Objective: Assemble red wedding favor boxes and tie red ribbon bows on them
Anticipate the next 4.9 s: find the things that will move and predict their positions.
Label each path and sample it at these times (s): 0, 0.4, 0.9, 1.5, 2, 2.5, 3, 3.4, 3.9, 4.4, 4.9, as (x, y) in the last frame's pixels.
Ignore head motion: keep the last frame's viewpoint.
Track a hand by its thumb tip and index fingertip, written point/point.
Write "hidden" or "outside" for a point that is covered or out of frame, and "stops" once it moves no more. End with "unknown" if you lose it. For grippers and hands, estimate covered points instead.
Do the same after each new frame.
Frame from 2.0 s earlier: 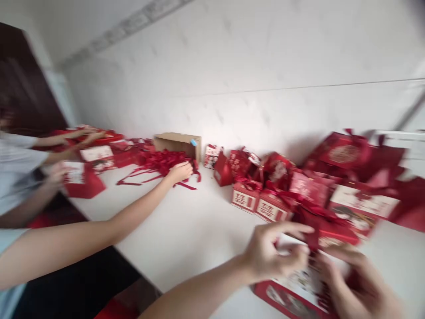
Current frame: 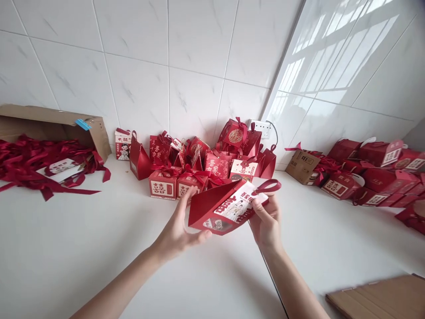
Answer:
red window favor box with white wedding couple card: (224, 206) (228, 214) (213, 201) (211, 205) (213, 208) (216, 198) (222, 201) (231, 213) (225, 204) (234, 218) (241, 222)
left hand: (209, 228)/(194, 186) (205, 233)/(196, 201) (190, 225)/(189, 186) (203, 235)/(197, 197) (202, 231)/(195, 195) (180, 193)/(196, 190) (185, 205)/(196, 198) (215, 256)/(211, 215) (208, 238)/(194, 205) (209, 252)/(195, 214) (205, 245)/(195, 216)
right hand: (255, 196)/(259, 194) (258, 192)/(248, 181) (236, 199)/(225, 194) (236, 203)/(232, 196) (237, 206)/(233, 196) (241, 201)/(232, 201) (251, 208)/(242, 196) (261, 200)/(247, 198) (255, 194)/(248, 190) (249, 196)/(244, 193) (264, 198)/(245, 198)

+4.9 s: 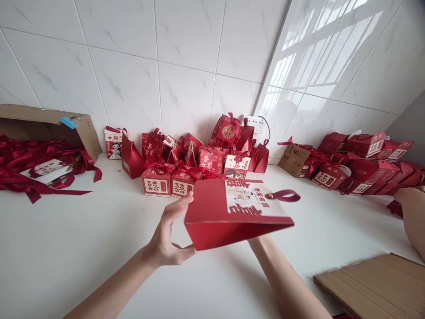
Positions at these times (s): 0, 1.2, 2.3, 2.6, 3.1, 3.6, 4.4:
red window favor box with white wedding couple card: (232, 213) (221, 202) (207, 203) (208, 194) (224, 201) (209, 206) (249, 265)
left hand: (198, 237)/(186, 209) (205, 240)/(211, 203) (178, 186)/(195, 196) (177, 189)/(190, 194) (200, 233)/(203, 207) (200, 235)/(172, 186) (206, 228)/(217, 206)
right hand: (254, 189)/(237, 190) (253, 190)/(247, 188) (233, 194)/(223, 189) (237, 191)/(225, 187) (252, 190)/(241, 190) (221, 194)/(215, 189) (288, 263)/(283, 253)

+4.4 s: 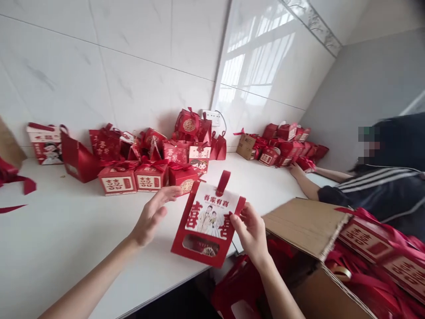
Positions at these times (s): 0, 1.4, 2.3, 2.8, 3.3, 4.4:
red window favor box with white wedding couple card: hidden hidden (56, 178) (56, 178) (56, 178) (157, 227)
left hand: (172, 205)/(182, 189) (342, 289)/(343, 286) (347, 312)/(342, 285) (213, 224)/(219, 218) (169, 214)/(173, 215) (158, 195)/(166, 189)

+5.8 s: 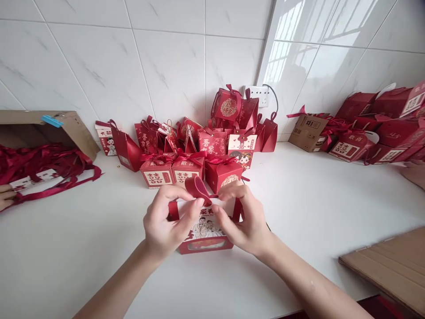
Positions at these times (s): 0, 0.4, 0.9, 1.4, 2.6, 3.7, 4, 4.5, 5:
red window favor box with white wedding couple card: (205, 226) (207, 231) (207, 233) (206, 232) (205, 237) (216, 203) (231, 179) (216, 170) (213, 186)
left hand: (197, 201)/(191, 201) (199, 208)/(211, 186) (200, 206)/(211, 180) (201, 203)/(209, 191) (203, 202)/(210, 188) (205, 208)/(182, 165) (214, 205)/(195, 168) (195, 191)/(179, 170) (187, 191)/(188, 184)
right hand: (217, 205)/(222, 206) (217, 206)/(220, 204) (217, 204)/(218, 203) (217, 203)/(218, 202) (215, 201)/(218, 207) (251, 173)/(248, 179) (276, 161)/(269, 168) (253, 168)/(248, 156) unknown

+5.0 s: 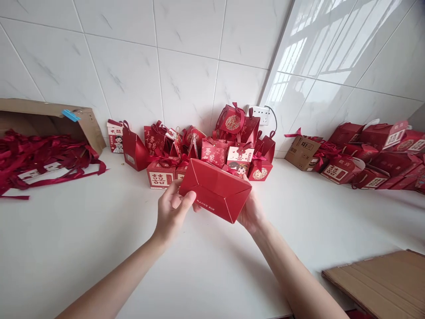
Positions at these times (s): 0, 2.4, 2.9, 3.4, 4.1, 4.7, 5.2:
red favor box with gold emblem and ribbon bow: (223, 181) (223, 181) (223, 181) (223, 181) (216, 189) (196, 224) (203, 229)

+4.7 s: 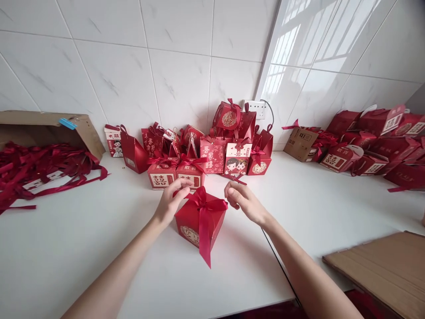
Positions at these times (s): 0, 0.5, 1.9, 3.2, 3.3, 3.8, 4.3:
red favor box with gold emblem and ribbon bow: (199, 222) (206, 226) (209, 218) (205, 216) (205, 218) (205, 221) (210, 223)
left hand: (190, 188)/(193, 186) (193, 195)/(193, 198) (200, 189)/(192, 200) (210, 203)/(208, 204) stops
right hand: (226, 187)/(230, 200) (220, 191)/(228, 203) (219, 190)/(225, 204) (202, 231)/(193, 233) (199, 233)/(192, 235) (199, 240)/(191, 244) (217, 189)/(218, 192)

